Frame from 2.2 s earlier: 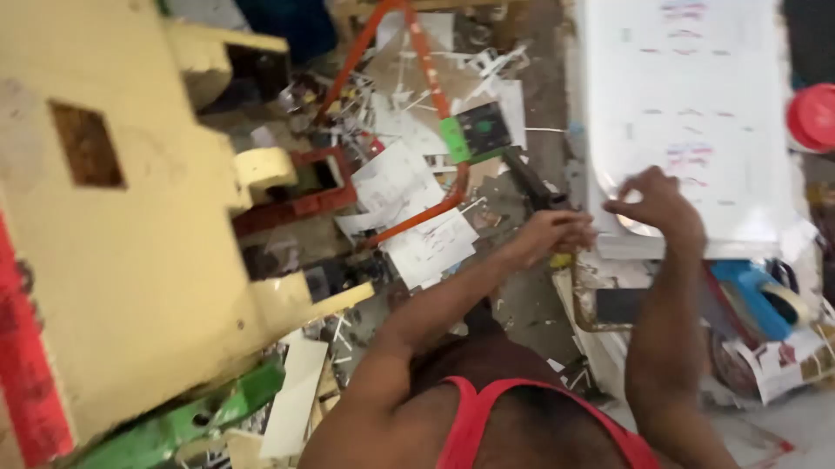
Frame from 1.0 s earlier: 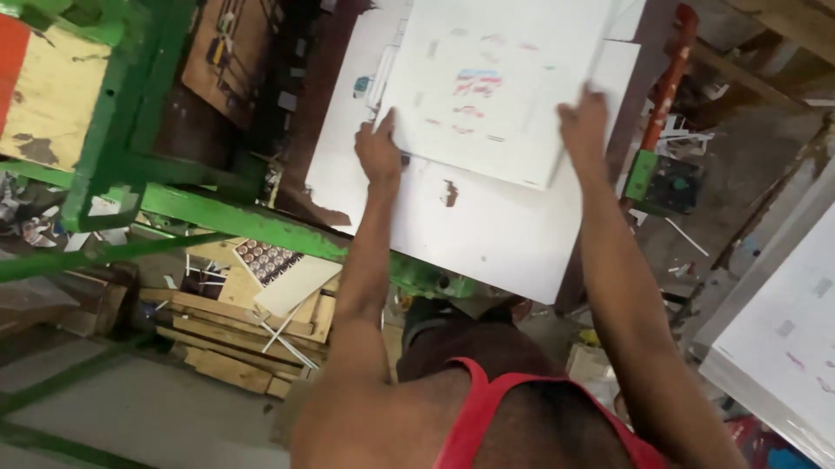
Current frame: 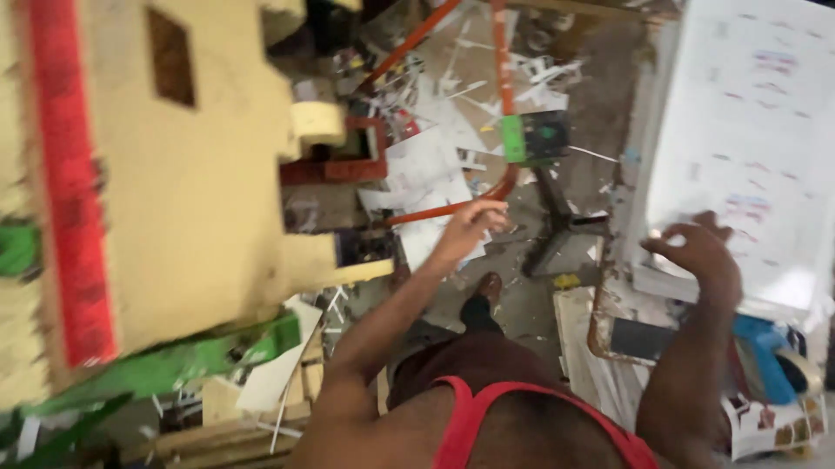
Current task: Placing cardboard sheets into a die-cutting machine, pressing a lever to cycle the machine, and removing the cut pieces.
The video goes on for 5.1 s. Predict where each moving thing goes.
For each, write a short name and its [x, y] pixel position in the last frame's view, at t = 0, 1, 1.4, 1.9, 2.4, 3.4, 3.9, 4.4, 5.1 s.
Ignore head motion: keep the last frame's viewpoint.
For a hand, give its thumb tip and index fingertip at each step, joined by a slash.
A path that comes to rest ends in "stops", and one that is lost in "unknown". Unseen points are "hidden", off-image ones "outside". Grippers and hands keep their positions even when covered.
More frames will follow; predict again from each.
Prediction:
printed white cardboard sheet: [757, 143] [595, 169] [320, 130] [142, 178] hidden hidden hidden hidden hidden
printed white cardboard sheet: hidden [708, 182] [708, 182] [708, 182] [767, 152] [594, 169] [283, 149] [92, 193] hidden
printed white cardboard sheet: hidden hidden hidden hidden hidden [694, 191] [694, 191] [694, 191] [804, 181]
left hand: [495, 214]/[503, 207] [499, 230]/[501, 195] [286, 221]/[274, 204] [149, 259]/[138, 243] [482, 194]/[491, 187] [491, 231]/[489, 195] [256, 231]/[251, 217] [190, 341]/[205, 324] [665, 260]/[675, 263]
right hand: [644, 247]/[667, 244] [656, 208]/[632, 174] [415, 134]/[419, 103] [532, 169]/[529, 166] [652, 253]/[671, 249] [640, 215]/[616, 189] [390, 167]/[388, 143] [602, 220]/[640, 199] [667, 255]/[680, 250]

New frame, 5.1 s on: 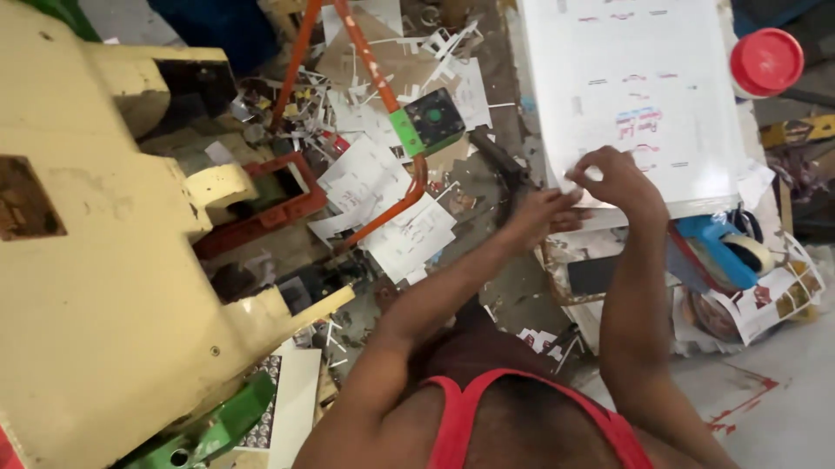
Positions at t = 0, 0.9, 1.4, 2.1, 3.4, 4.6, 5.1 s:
printed white cardboard sheet: [629, 85] [225, 190] [143, 239] hidden hidden hidden hidden
printed white cardboard sheet: hidden [555, 163] [555, 163] [609, 76] [572, 100] [731, 73] [736, 74]
printed white cardboard sheet: hidden hidden hidden hidden hidden [638, 125] [609, 110]
left hand: [567, 195]/[580, 193] [229, 270]/[202, 253] [161, 328]/[149, 319] [399, 227]/[405, 215] [455, 279]/[468, 264] [570, 212]/[578, 184] [590, 207]/[593, 177]
right hand: [569, 189]/[581, 180] [374, 170]/[373, 126] [246, 206]/[220, 184] [559, 201]/[581, 188] [520, 201]/[553, 174] [670, 150]/[673, 141] [687, 147]/[680, 146]

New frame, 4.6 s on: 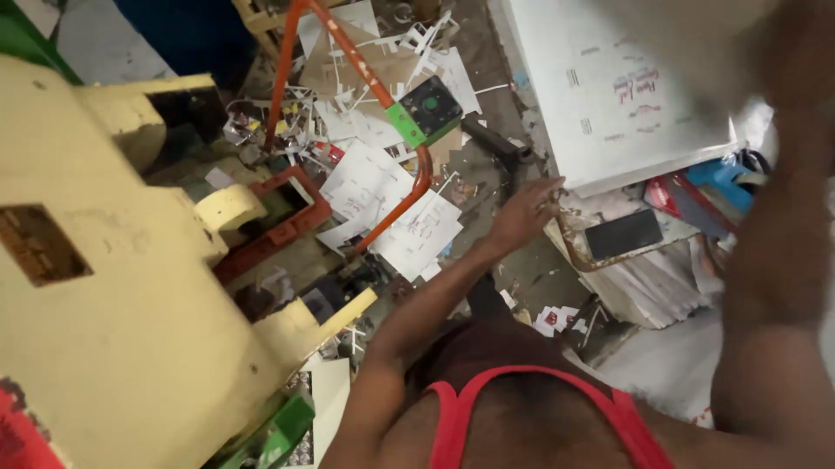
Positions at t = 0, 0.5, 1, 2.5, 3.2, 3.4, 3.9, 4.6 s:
printed white cardboard sheet: [698, 39] [701, 42] [593, 82] [503, 166] [337, 181] [190, 259] [171, 240] hidden
printed white cardboard sheet: [613, 104] [579, 95] hidden [513, 139] [513, 139] [513, 139] [513, 139] [533, 79]
left hand: [553, 209]/[557, 180] [573, 200]/[571, 169] [536, 207]/[534, 202] [397, 264]/[385, 223] [315, 321]/[302, 310] [186, 359]/[150, 344] [179, 348]/[173, 337] [219, 367]/[218, 352]
right hand: [652, 126]/[653, 116] [667, 122]/[659, 121] [562, 242]/[555, 206] [612, 231]/[619, 205] [394, 205]/[392, 183] [294, 215]/[272, 211] [203, 208]/[196, 193] [528, 196]/[524, 152]

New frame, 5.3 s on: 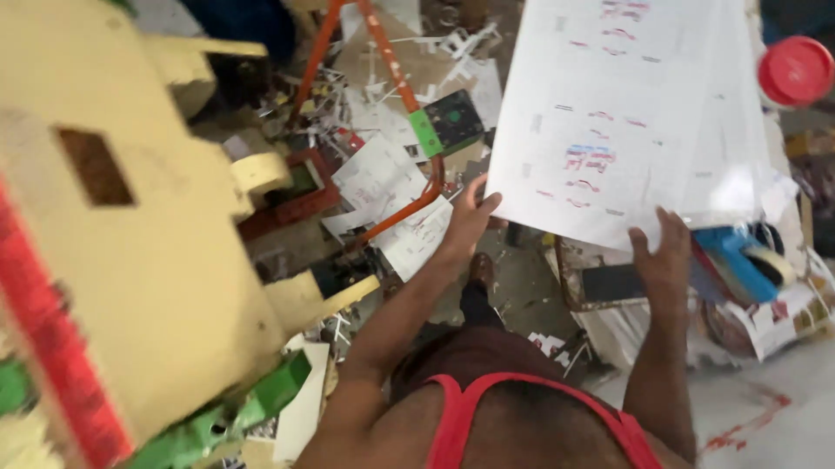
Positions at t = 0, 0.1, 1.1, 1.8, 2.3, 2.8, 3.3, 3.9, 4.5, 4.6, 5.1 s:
printed white cardboard sheet: [603, 104] [585, 104] [161, 234] hidden hidden [151, 212] [151, 212] [212, 177] [211, 180] [245, 180] [291, 22]
printed white cardboard sheet: [724, 117] [724, 117] [724, 117] [506, 134] [574, 128] [545, 113] [540, 136] [549, 128] [539, 143] stops
left hand: [498, 195]/[496, 177] [507, 197]/[502, 159] [160, 320]/[157, 304] [430, 251]/[425, 227] [64, 393]/[41, 387] unknown
right hand: [632, 231]/[660, 209] [633, 227]/[653, 211] [215, 217]/[210, 195] unknown

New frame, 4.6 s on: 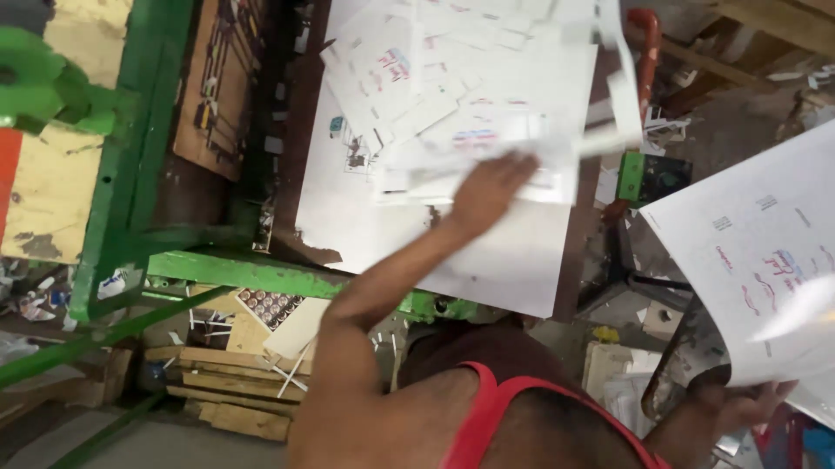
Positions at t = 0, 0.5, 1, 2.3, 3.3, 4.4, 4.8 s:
printed white cardboard sheet: [489, 104] [676, 9] hidden hidden hidden hidden hidden
printed white cardboard sheet: [757, 254] [757, 252] [683, 228] [400, 69] hidden hidden [380, 113]
printed white cardboard sheet: hidden hidden [790, 287] [790, 287] outside [829, 281] [663, 193]
left hand: [501, 186]/[531, 159] [581, 239]/[585, 209] [582, 225]/[593, 186] [315, 174]/[304, 164] [611, 319]/[622, 320] [681, 287]/[691, 259] [503, 233]/[520, 205]
right hand: [771, 388]/[806, 366] [734, 372]/[767, 354] [647, 312]/[671, 281] [598, 182]/[645, 143] [721, 332]/[748, 341] [763, 385]/[779, 384] [659, 266]/[682, 232]

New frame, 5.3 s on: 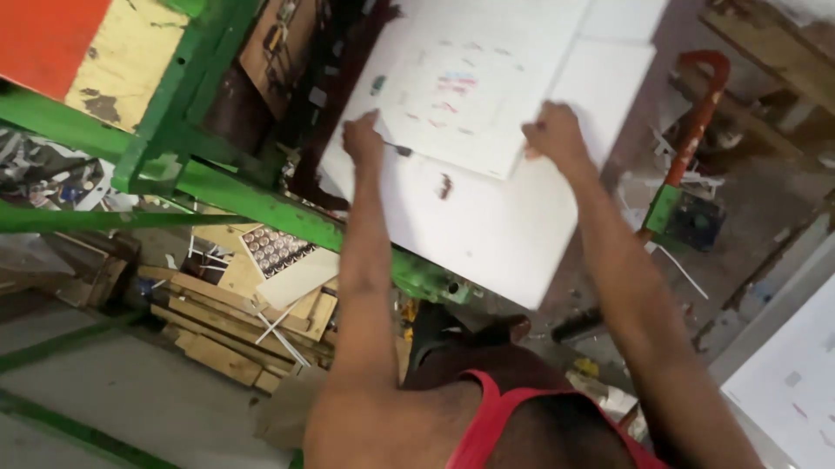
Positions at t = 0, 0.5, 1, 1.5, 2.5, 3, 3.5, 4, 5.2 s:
printed white cardboard sheet: [789, 371] [789, 371] [789, 371] [818, 340] [458, 81] hidden hidden hidden hidden
printed white cardboard sheet: hidden hidden hidden hidden [813, 413] [813, 413] outside outside hidden
left hand: [368, 128]/[374, 114] [426, 243]/[432, 223] [688, 349]/[690, 351] [767, 382]/[748, 380] [371, 125]/[372, 122] [477, 258]/[481, 248] [742, 402]/[738, 390] [771, 386]/outside [504, 259]/[523, 247]
right hand: [536, 126]/[545, 112] [712, 369]/[766, 382] [720, 378]/[745, 383] [764, 376]/[758, 370] [534, 132]/[540, 125] [715, 404]/[761, 412] [763, 410]/[763, 410] [760, 419]/[759, 397] [732, 384]/[781, 391]

